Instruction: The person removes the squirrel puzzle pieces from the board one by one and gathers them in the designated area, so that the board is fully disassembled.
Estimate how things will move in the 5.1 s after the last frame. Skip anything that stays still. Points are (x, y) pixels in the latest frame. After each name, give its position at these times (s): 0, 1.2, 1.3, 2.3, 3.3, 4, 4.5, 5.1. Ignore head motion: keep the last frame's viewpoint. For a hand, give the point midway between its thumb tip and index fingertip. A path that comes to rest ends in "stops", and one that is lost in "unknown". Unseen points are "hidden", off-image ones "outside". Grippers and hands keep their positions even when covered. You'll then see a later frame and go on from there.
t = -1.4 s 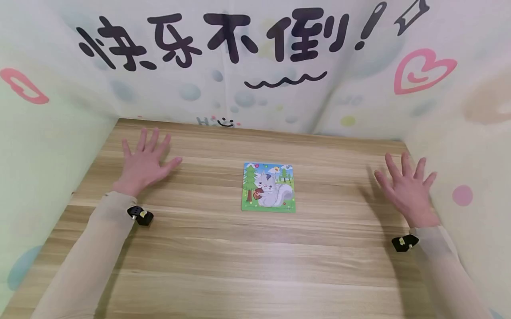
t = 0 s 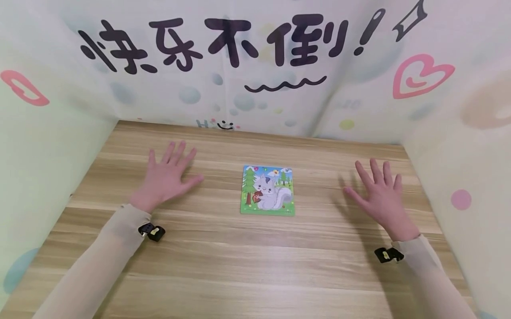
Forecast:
left hand: (199, 163) (235, 173) (239, 175) (248, 178) stops
right hand: (350, 176) (312, 173) (306, 173) (269, 172) (253, 178) stops

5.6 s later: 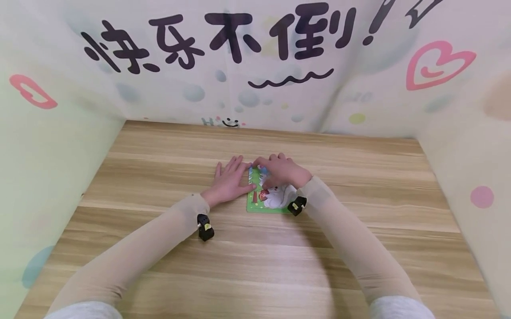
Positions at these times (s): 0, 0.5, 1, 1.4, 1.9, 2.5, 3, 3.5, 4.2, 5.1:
puzzle piece with green treetop: (257, 173) (257, 172) (258, 172) (259, 172) (260, 173) (269, 175) (294, 177) (316, 175) (324, 175) (324, 175)
right hand: (257, 176) (257, 176) (255, 174) (255, 174) (258, 174) (271, 177) (297, 178) (317, 176) (325, 175) (324, 175)

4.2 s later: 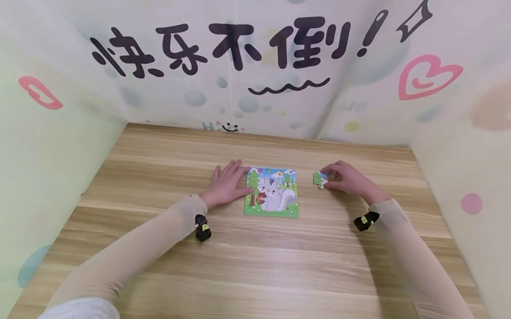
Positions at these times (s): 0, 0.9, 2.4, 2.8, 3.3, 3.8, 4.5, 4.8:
right hand: (321, 179) (321, 179) (280, 184) (270, 183) stops

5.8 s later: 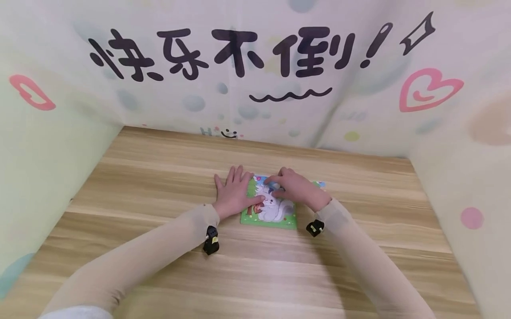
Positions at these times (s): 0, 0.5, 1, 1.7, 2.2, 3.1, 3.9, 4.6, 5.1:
puzzle piece with blue sky and squirrel ear: (273, 186) (277, 188) (282, 188) (333, 190) (340, 190) stops
right hand: (267, 190) (275, 191) (286, 197) (333, 192) (342, 192) stops

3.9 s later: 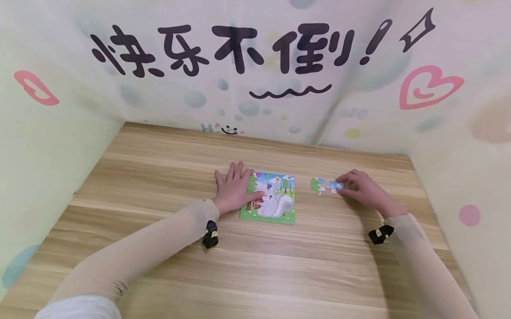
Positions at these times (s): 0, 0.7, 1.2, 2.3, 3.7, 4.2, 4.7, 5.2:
right hand: (336, 187) (337, 187) (338, 188) (337, 185) (276, 194) stops

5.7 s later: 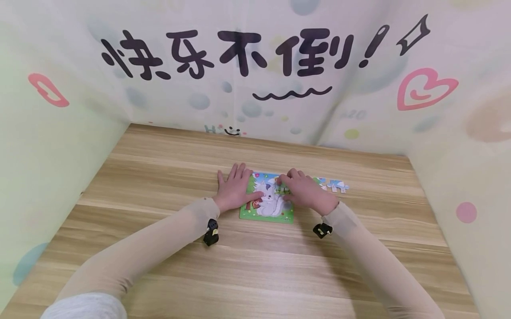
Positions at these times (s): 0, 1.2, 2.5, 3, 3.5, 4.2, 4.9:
puzzle piece with small trees and sky: (284, 187) (288, 187) (351, 188) (359, 188) stops
right hand: (280, 192) (291, 189) (349, 190) (358, 191) (357, 191) (355, 190) (328, 185)

